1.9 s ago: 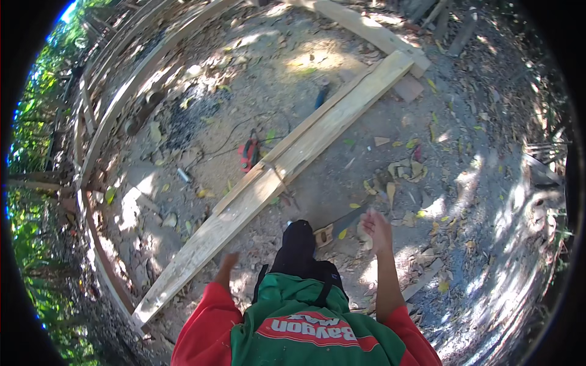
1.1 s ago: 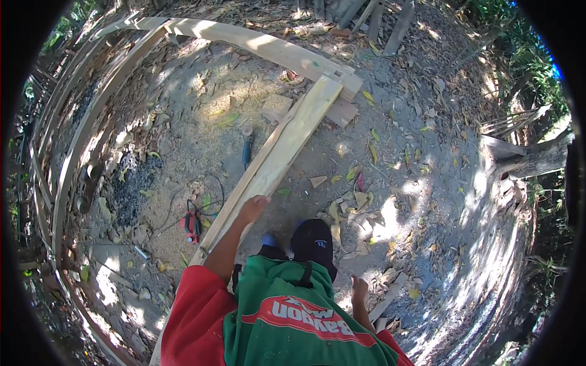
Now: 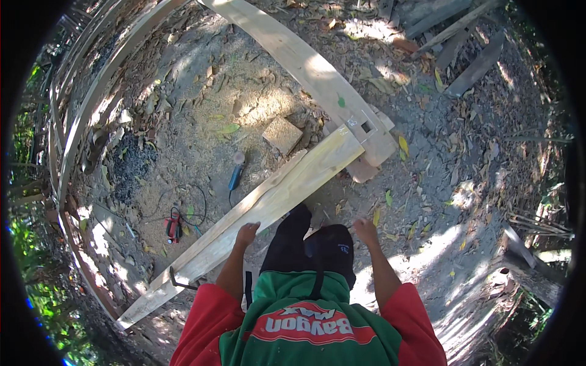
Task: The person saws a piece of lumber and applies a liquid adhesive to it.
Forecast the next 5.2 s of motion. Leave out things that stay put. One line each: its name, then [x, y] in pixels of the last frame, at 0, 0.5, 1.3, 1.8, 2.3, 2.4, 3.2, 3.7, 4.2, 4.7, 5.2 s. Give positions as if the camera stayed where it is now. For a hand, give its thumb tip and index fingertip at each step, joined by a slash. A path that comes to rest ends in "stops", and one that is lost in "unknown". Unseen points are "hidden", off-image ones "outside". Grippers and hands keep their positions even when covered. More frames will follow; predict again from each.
left hand: [259, 227]/[254, 224] [289, 170]/[285, 173] [306, 156]/[298, 158] [305, 156]/[295, 158] [303, 153]/[293, 154] [304, 150]/[293, 150] [292, 157]/[277, 174] [279, 168]/[266, 186] [277, 165]/[263, 185] [264, 177]/[253, 192] [268, 186]/[257, 197]
right hand: [356, 219]/[356, 224] [397, 158]/[401, 166] [397, 151]/[399, 153] [396, 150]/[395, 156] [392, 149]/[391, 158] [398, 148]/[398, 155] [398, 149]/[400, 156] [397, 149]/[399, 155] [396, 147]/[400, 155] [398, 148]/[401, 155] [400, 153]/[400, 157]

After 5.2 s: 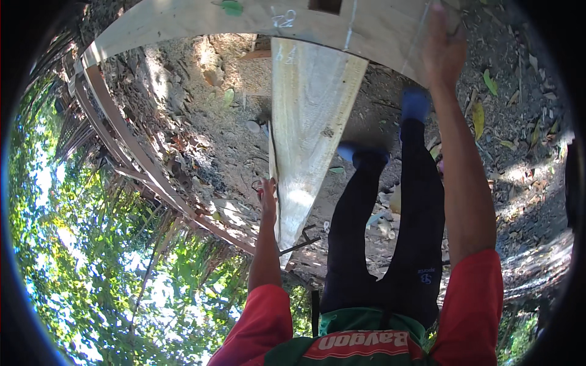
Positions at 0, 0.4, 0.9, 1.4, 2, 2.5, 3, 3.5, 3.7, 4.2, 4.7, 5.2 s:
hand saw with wooden handle: [375, 220] [375, 220] [375, 220] [375, 220] [374, 222] [367, 261] [333, 256] [334, 231] [332, 220] [305, 234] [295, 233] [292, 217]
left hand: [262, 179]/[271, 179] [289, 176]/[283, 173] [337, 234]/[330, 226] [368, 221]/[376, 221] [375, 219]/[380, 220] [367, 271]/[371, 273] [320, 256]/[319, 253] [228, 191]/[228, 178] [237, 163]/[246, 158] [248, 151]/[263, 149] [252, 150]/[267, 148] [254, 150]/[268, 149]
right hand: [438, 9]/[445, 12] [465, 7]/outside [368, 197]/[372, 189] [363, 208]/[367, 202] [377, 217]/[382, 211] [350, 243]/[346, 232] [372, 260]/[373, 240] [394, 290]/[391, 248] [370, 297]/[378, 252] [316, 317]/[336, 275] [299, 307]/[321, 269] [299, 282]/[319, 246]

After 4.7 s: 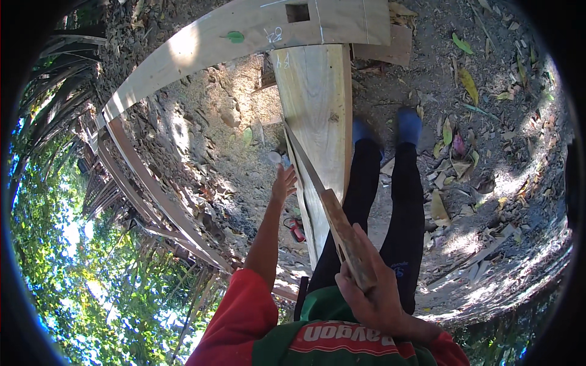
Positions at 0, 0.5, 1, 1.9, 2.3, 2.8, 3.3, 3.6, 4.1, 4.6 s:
hand saw with wooden handle: [324, 194] [319, 183] [330, 202] [323, 194] [315, 164] [327, 200] [318, 192] [320, 192] [320, 194] [320, 190]
left hand: [278, 165]/[292, 166] [279, 163]/[294, 166] [280, 162]/[293, 165] [278, 166]/[291, 169] [282, 138]/[286, 147] [285, 142]/[284, 142] stops
right hand: [342, 281]/[358, 230] [338, 253]/[351, 208] [347, 270]/[360, 228] [339, 251]/[349, 213] [336, 205]/[339, 183] [352, 264]/[361, 226] [339, 246]/[348, 213] [342, 247]/[348, 216] [338, 247]/[346, 216] [338, 239]/[345, 206]

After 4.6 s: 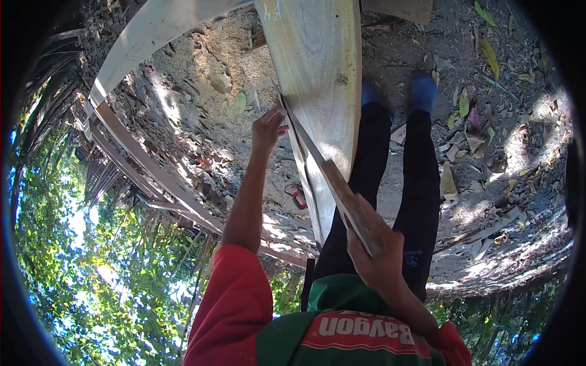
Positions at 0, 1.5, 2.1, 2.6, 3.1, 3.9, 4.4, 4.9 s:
hand saw with wooden handle: [327, 168] [327, 146] [340, 181] [338, 182] [332, 163] [447, 214] [439, 195] [439, 196]
left hand: [281, 110]/[281, 107] [285, 107]/[282, 105] [279, 110]/[276, 110] [280, 111]/[278, 110] [279, 110]/[277, 107] [273, 111]/[275, 115] [273, 137]/[285, 138] [272, 139]/[286, 140]
right hand: [348, 231]/[358, 193] [330, 196]/[335, 162] [344, 236]/[351, 201] [346, 237]/[355, 202] [336, 211]/[344, 178] [482, 288]/[492, 275] [479, 285]/[486, 281] [479, 282]/[483, 255]

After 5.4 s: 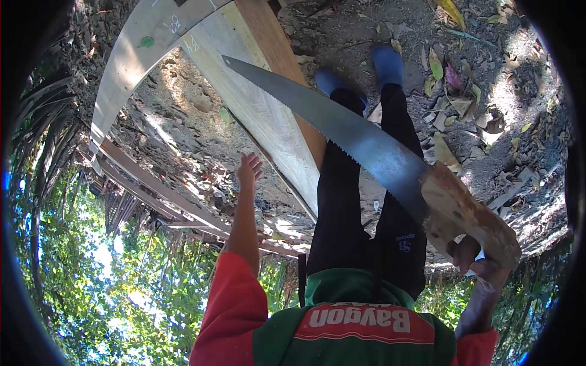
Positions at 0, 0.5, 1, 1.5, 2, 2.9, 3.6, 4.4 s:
hand saw with wooden handle: [389, 163] [377, 146] [380, 138] [504, 33] outside outside stops
left hand: [239, 153]/[253, 152] [239, 141]/[254, 134] [246, 140]/[255, 131] [244, 142]/[259, 134] [254, 140]/[266, 133] [263, 140]/[253, 129] [209, 144]/[220, 127] [233, 126]/[249, 114]
right hand: [471, 267]/[476, 211] [471, 240]/[464, 197] [478, 231]/[466, 208] [522, 116]/[523, 81] [369, 24]/[374, 9] [278, 88]/[296, 48] [276, 88]/[292, 47] [261, 90]/[294, 52]

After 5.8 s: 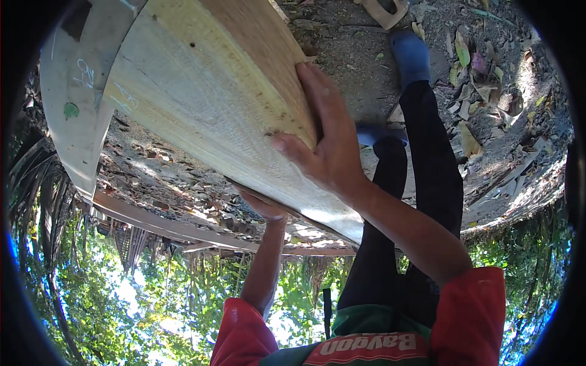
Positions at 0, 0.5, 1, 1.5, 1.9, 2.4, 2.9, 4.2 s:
small white glue bottle: [397, 199] [397, 199] [397, 199] [397, 199] [397, 199] [397, 199] [397, 199] [415, 183]
left hand: [275, 188]/[236, 181] [250, 188]/[236, 170] [272, 193]/[237, 179] [272, 195]/[244, 175] [249, 180]/[245, 169] [413, 209]/[416, 203] [403, 193]/[402, 198] [387, 263]/[380, 261]
right hand: [267, 146]/[306, 68] [265, 137]/[305, 66] [262, 137]/[304, 67] [270, 134]/[306, 66] [298, 61]/[318, 29] [357, 243]/[348, 243] [339, 226]/[332, 220] [402, 239]/[391, 234]

